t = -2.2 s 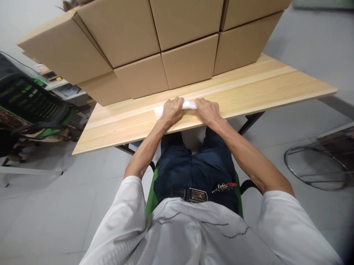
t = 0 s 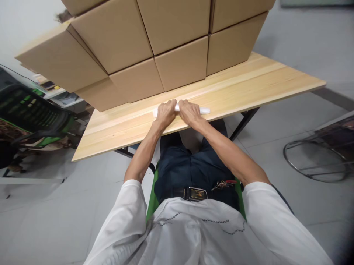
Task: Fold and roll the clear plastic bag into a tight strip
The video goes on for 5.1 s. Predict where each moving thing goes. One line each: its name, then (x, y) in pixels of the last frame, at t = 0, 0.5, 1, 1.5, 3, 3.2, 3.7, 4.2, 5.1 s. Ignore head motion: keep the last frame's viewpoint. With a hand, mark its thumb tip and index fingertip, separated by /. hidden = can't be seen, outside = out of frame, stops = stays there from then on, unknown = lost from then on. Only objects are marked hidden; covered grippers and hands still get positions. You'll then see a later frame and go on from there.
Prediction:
rolled clear plastic bag: (179, 108) (178, 108) (179, 107) (178, 107) (185, 117) (186, 121) (188, 121) (193, 115) (189, 114)
left hand: (172, 111)/(175, 106) (165, 110)/(168, 105) (168, 108)/(171, 103) (168, 106)/(170, 101) (170, 120)/(172, 116) (170, 122)/(173, 120) (174, 121)/(176, 120) (176, 120)/(180, 119) (177, 117)/(181, 106)
right hand: (183, 108)/(180, 105) (182, 110)/(181, 105) (181, 111)/(181, 105) (181, 111)/(181, 105) (190, 116)/(186, 114) (191, 118)/(182, 117) (193, 120)/(184, 118) (194, 117)/(188, 112) (194, 118)/(191, 112)

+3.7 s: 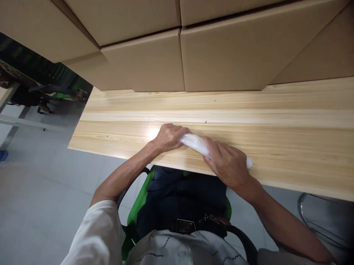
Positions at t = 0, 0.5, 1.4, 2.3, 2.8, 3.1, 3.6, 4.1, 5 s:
rolled clear plastic bag: (202, 146) (212, 145) (207, 139) (204, 134) (204, 131) (204, 130) (210, 128) (205, 131) (200, 136)
left hand: (184, 137)/(188, 134) (187, 137)/(193, 136) (189, 136)/(201, 123) (195, 136)/(201, 127) (194, 134)/(201, 122) (194, 134)/(201, 122) (193, 133)/(199, 124) (193, 133)/(199, 123) (200, 132)/(196, 130)
right hand: (208, 152)/(200, 139) (213, 149)/(208, 136) (212, 147)/(213, 135) (206, 141)/(207, 130) (210, 141)/(209, 130) (217, 141)/(217, 132) (261, 148)/(258, 131) (206, 147)/(207, 125) (194, 135)/(196, 138)

